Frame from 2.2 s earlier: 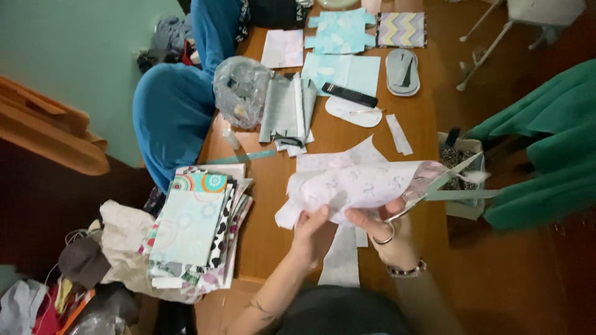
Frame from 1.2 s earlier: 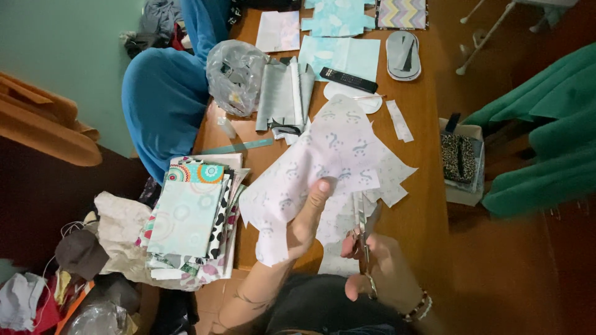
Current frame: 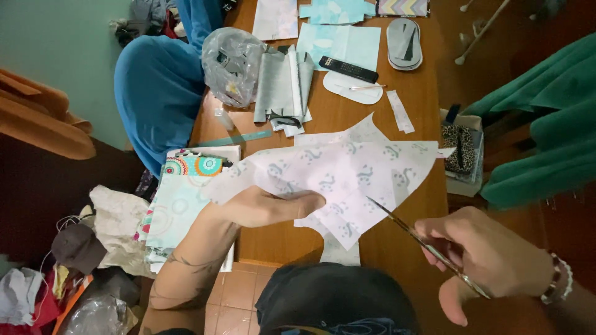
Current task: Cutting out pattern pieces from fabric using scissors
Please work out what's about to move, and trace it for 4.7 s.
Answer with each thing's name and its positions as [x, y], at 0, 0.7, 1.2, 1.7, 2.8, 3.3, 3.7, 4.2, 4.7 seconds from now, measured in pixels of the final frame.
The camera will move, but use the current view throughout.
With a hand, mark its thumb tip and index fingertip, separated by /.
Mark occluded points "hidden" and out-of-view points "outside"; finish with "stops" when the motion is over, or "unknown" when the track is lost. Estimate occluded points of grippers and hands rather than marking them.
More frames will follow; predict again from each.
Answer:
metal scissors: [426, 246] [423, 243] [420, 240] [421, 242] [409, 241] [411, 241] [411, 240] [412, 240] [371, 232]
pale pink printed fabric piece: [335, 179] [332, 175] [331, 172] [330, 174] [333, 187] [333, 187] [332, 188] [332, 182] [325, 157]
left hand: [320, 199]/[312, 206] [323, 196]/[317, 205] [320, 196]/[310, 207] [317, 193]/[312, 205] [327, 211]/[307, 217] [304, 201]/[314, 201] [300, 204]/[315, 208] [324, 203]/[310, 199] [355, 176]/[373, 196]
right hand: [440, 326]/[447, 260] [426, 324]/[455, 259] [421, 314]/[454, 258] [417, 301]/[460, 258] [414, 320]/[443, 258] [414, 312]/[450, 260] [410, 308]/[451, 260] [419, 310]/[449, 266] [358, 297]/[360, 248]

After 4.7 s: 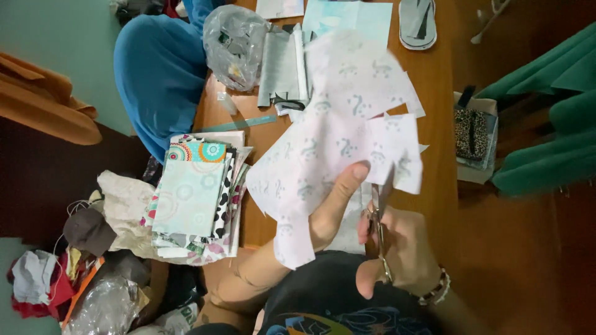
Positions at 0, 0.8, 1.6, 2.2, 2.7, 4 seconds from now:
metal scissors: [378, 223] [380, 220] [375, 223] [378, 226] [386, 224] [378, 201]
pale pink printed fabric piece: [331, 144] [315, 151] [303, 161] [322, 164] [333, 167] [329, 155]
left hand: [363, 165]/[382, 186] [352, 184]/[338, 152] [336, 178]/[327, 150] [343, 185]/[327, 140] [344, 190]/[346, 178] [349, 169]/[340, 148]
right hand: [363, 290]/[366, 239] [353, 277]/[385, 252] [346, 276]/[383, 259] [350, 279]/[374, 258] [371, 289]/[379, 255] [347, 246]/[378, 244]

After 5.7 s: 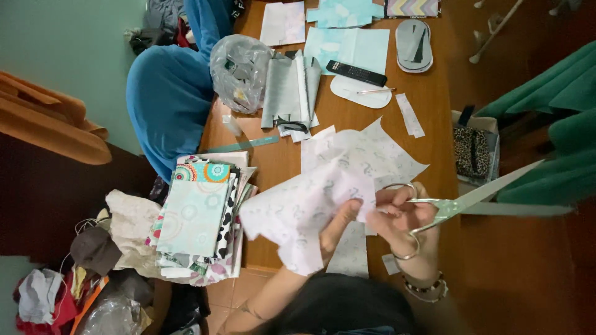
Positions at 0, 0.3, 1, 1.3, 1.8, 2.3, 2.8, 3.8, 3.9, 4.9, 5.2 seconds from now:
metal scissors: [449, 208] [449, 194] [416, 195] [360, 236] [361, 233] [362, 225] [361, 223] [362, 231] [363, 234] [368, 226] [368, 226]
pale pink printed fabric piece: [321, 194] [334, 180] [318, 164] [317, 159] [332, 165] [330, 169] [326, 170] [325, 165] [325, 165] [350, 182] [351, 183]
left hand: [352, 207]/[349, 182] [325, 195]/[334, 179] [308, 177]/[314, 164] [310, 181]/[313, 156] [323, 194]/[327, 158] [326, 199]/[337, 173] [323, 192]/[330, 162] [329, 204]/[342, 185] [327, 203]/[342, 185] [344, 218]/[330, 166] [344, 221]/[327, 167]
right hand: [391, 197]/[390, 204] [371, 198]/[398, 196] [381, 211]/[383, 209] [352, 298]/[360, 263] [349, 292]/[361, 259] [343, 285]/[366, 259] [333, 275]/[369, 262] [352, 299]/[367, 269] [364, 304]/[370, 271] [347, 290]/[374, 273] [355, 290]/[373, 273]

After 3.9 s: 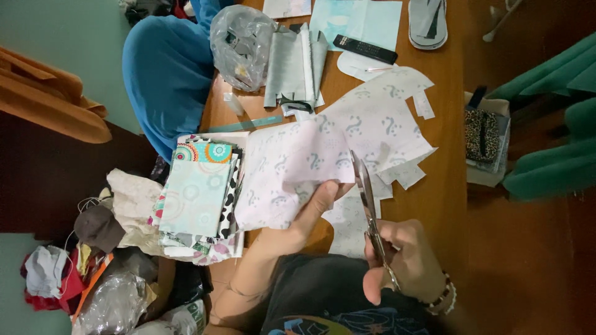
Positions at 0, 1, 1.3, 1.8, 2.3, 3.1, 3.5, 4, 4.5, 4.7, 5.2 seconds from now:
metal scissors: [372, 221] [378, 214] [379, 214] [381, 216] [382, 218] [389, 211] [363, 229] [362, 223] [364, 219] [364, 218] [365, 225]
pale pink printed fabric piece: [335, 149] [363, 167] [363, 169] [365, 169] [365, 169] [352, 161] [322, 150] [340, 156] [334, 154] [334, 154] [332, 158]
left hand: [337, 189]/[352, 170] [355, 205]/[341, 150] [355, 208]/[338, 151] [357, 214]/[351, 201] [354, 211]/[340, 174] [314, 167]/[309, 159] [329, 167]/[332, 156] [334, 177]/[336, 173] [336, 176]/[338, 159] [335, 175]/[335, 165] [329, 180]/[332, 175]
right hand: [372, 294]/[377, 260] [355, 279]/[382, 262] [363, 279]/[381, 262] [360, 275]/[381, 267] [370, 281]/[382, 266] [390, 271]/[378, 239] [351, 288]/[364, 249] [351, 282]/[377, 255] [348, 273]/[373, 257] [345, 272]/[376, 260] [355, 283]/[374, 262]

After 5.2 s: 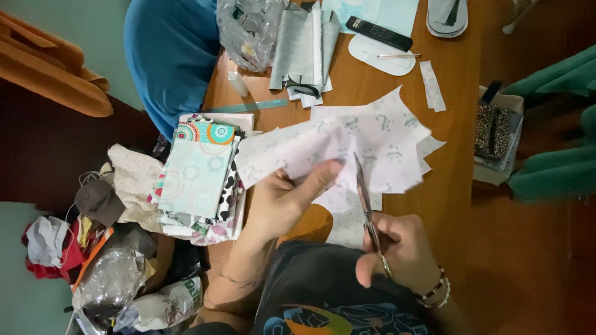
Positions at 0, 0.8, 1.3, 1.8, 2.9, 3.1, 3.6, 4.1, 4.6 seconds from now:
metal scissors: [369, 218] [373, 214] [374, 214] [376, 212] [371, 212] [371, 212] [372, 212] [377, 210] [374, 203]
pale pink printed fabric piece: [340, 147] [350, 160] [350, 160] [355, 166] [355, 170] [354, 170] [355, 170] [358, 168] [356, 163]
left hand: [336, 170]/[339, 165] [347, 190]/[327, 198] [343, 194]/[318, 196] [354, 201]/[306, 211] [353, 206]/[341, 178] [352, 206]/[342, 180] [352, 207]/[341, 171] [346, 192]/[340, 167] [323, 188]/[338, 184]
right hand: [355, 276]/[375, 256] [356, 274]/[379, 253] [350, 270]/[383, 257] [366, 250]/[374, 252] [407, 206]/[373, 227] [364, 256]/[373, 241] [352, 270]/[379, 265] [391, 218]/[386, 239] [360, 249]/[382, 260]

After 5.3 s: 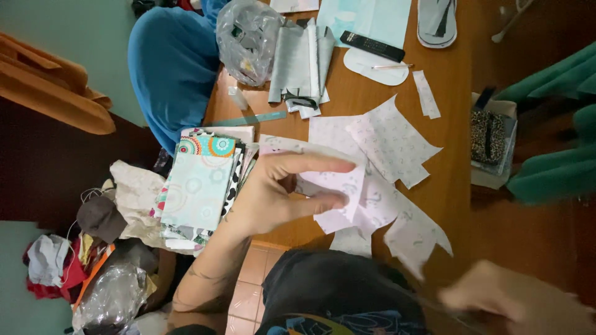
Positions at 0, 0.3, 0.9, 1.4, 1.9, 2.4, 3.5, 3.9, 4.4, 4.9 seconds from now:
metal scissors: [438, 307] [451, 261] [435, 246] [429, 242] [425, 238] [429, 240] [434, 241] [437, 245] [411, 242] [405, 245]
pale pink printed fabric piece: [359, 194] [359, 212] [362, 205] [358, 203] [354, 200] [350, 198] [351, 201] [346, 202] [361, 213] [358, 213]
left hand: [344, 207]/[349, 167] [352, 220]/[361, 198] [368, 227]/[384, 195] [364, 226]/[385, 188] [360, 226]/[381, 185] [359, 222]/[377, 181] [360, 223]/[377, 183] [357, 229]/[374, 186] [367, 238]/[388, 202] [361, 244]/[384, 207]
right hand: [467, 304]/[483, 311] outside/[485, 280] outside/[480, 264] outside/[476, 258] [445, 327]/[477, 253] [445, 321]/[479, 262] [442, 310]/[480, 259] outside/[487, 259] outside/[464, 253] outside/[465, 240]

